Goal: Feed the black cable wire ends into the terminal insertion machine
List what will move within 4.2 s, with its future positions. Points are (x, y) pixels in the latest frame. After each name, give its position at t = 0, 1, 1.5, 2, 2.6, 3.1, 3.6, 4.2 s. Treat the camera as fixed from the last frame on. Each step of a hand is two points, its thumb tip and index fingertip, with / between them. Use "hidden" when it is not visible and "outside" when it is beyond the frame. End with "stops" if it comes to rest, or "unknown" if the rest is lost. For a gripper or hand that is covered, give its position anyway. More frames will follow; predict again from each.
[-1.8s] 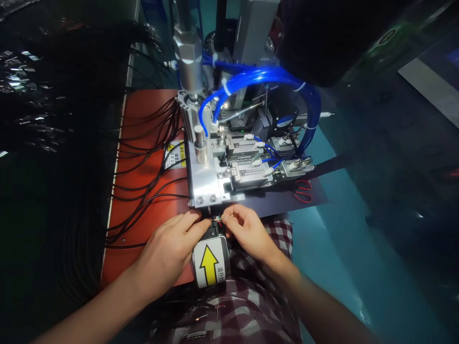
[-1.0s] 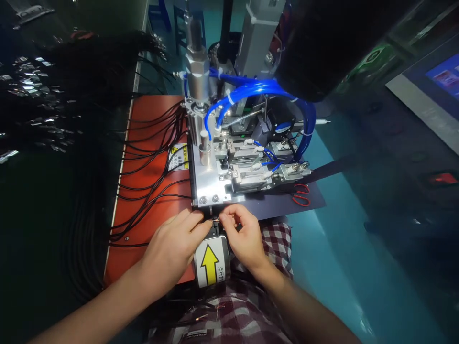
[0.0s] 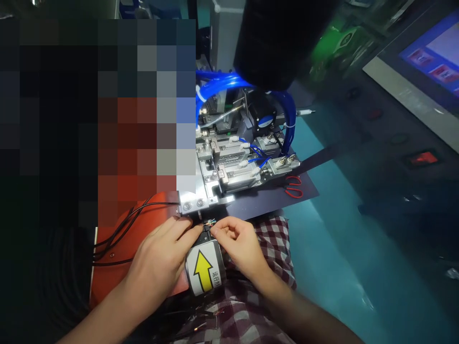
left hand: (189, 237)/(204, 229) (191, 237)/(204, 229) (188, 242)/(203, 229) (189, 239)/(204, 230) (187, 247)/(202, 229) (193, 240)/(207, 227) (193, 239)/(208, 227) (194, 243)/(207, 226)
right hand: (212, 229)/(214, 236) (217, 222)/(217, 225) (220, 221)/(218, 229) (221, 217)/(218, 223) (213, 218)/(215, 227) (211, 216)/(215, 226) (213, 214)/(215, 227) (216, 212)/(214, 224)

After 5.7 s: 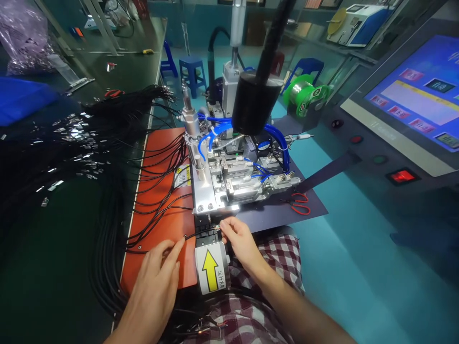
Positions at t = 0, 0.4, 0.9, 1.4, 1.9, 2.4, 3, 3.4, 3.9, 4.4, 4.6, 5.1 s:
black cable with stripped wire ends: (204, 233) (202, 233) (194, 224) hidden hidden hidden hidden hidden hidden hidden hidden hidden
black cable with stripped wire ends: hidden hidden hidden (180, 305) (194, 298) (215, 253) (227, 244) (225, 241) (223, 240) (222, 241) (221, 245) (225, 245)
left hand: (177, 265)/(186, 239) (179, 264)/(179, 236) (177, 252)/(178, 227) (164, 311)/(179, 309) (179, 299)/(198, 288) (210, 259)/(217, 239) (225, 244)/(227, 252) (222, 239)/(225, 253) (223, 239)/(222, 257) (225, 239)/(220, 246) (221, 237)/(217, 253) (224, 242)/(226, 247)
right hand: (220, 221)/(222, 231) (227, 218)/(223, 229) (241, 224)/(238, 235) (245, 230)/(242, 240) (227, 261)/(227, 252) (218, 256)/(217, 247) (234, 246)/(236, 257) (238, 234)/(238, 239) (227, 239)/(229, 247) (226, 246)/(226, 256) (221, 250)/(223, 260) (234, 242)/(232, 244)

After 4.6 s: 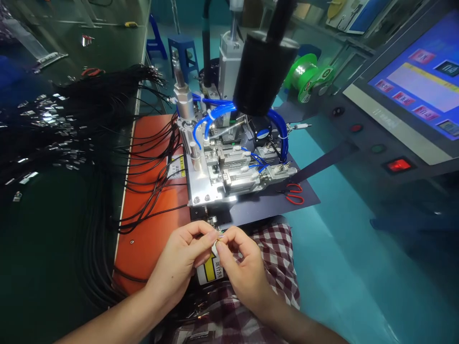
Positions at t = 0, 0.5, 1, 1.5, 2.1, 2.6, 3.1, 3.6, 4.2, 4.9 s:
black cable with stripped wire ends: (218, 238) (223, 238) (225, 239) (225, 241) (224, 240) (216, 232) stops
left hand: (218, 230)/(214, 246) (222, 235)/(223, 239) (223, 237)/(224, 243) (224, 238)/(223, 244) (227, 240)/(224, 243) (221, 230)/(215, 233) (219, 227)/(213, 232) (218, 229)/(214, 235) stops
right hand: (219, 243)/(221, 253) (231, 234)/(230, 237) (232, 236)/(230, 239) (232, 233)/(229, 241) (240, 229)/(235, 233) (225, 230)/(222, 229) (215, 227)/(219, 231) (222, 228)/(222, 237) (218, 229)/(220, 234) (221, 228)/(222, 237)

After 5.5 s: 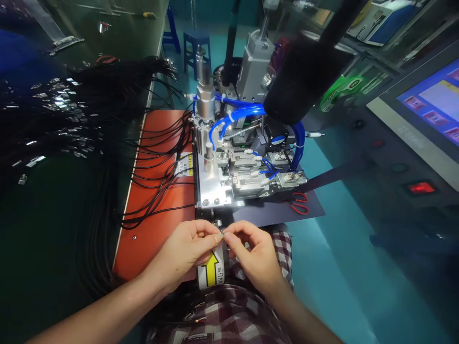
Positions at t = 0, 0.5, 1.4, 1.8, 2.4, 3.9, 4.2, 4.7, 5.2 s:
black cable with stripped wire ends: (222, 234) (216, 228) (217, 223) stops
left hand: (226, 235)/(221, 243) (213, 233)/(212, 233) (198, 229)/(213, 224) stops
right hand: (226, 233)/(225, 238) (232, 223)/(234, 233) (224, 218)/(226, 224) (224, 218)/(227, 224) (226, 219)/(227, 225) (224, 218)/(226, 226) stops

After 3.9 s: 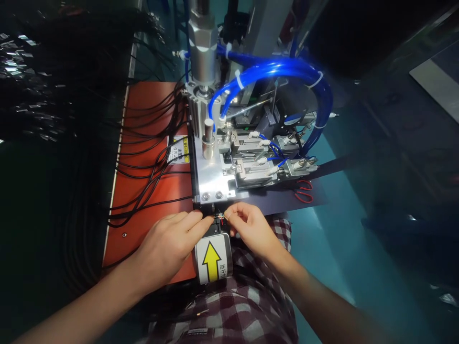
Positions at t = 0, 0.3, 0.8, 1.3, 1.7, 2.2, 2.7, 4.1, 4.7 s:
right hand: (224, 212)/(227, 220) (223, 211)/(227, 220) (223, 211)/(226, 220) (223, 211)/(227, 219) (223, 212)/(227, 218) (224, 211)/(223, 216) (221, 212)/(221, 217) (221, 217)/(217, 212) (223, 214)/(220, 218)

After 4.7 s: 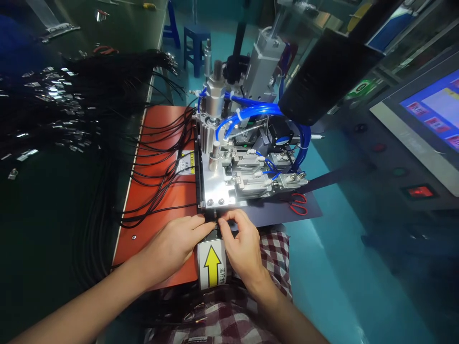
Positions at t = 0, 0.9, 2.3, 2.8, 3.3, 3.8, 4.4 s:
right hand: (225, 219)/(223, 223) (224, 218)/(223, 222) (229, 217)/(235, 219) (228, 220)/(238, 222) (226, 224)/(233, 227) (232, 221)/(236, 223) (228, 218)/(226, 223)

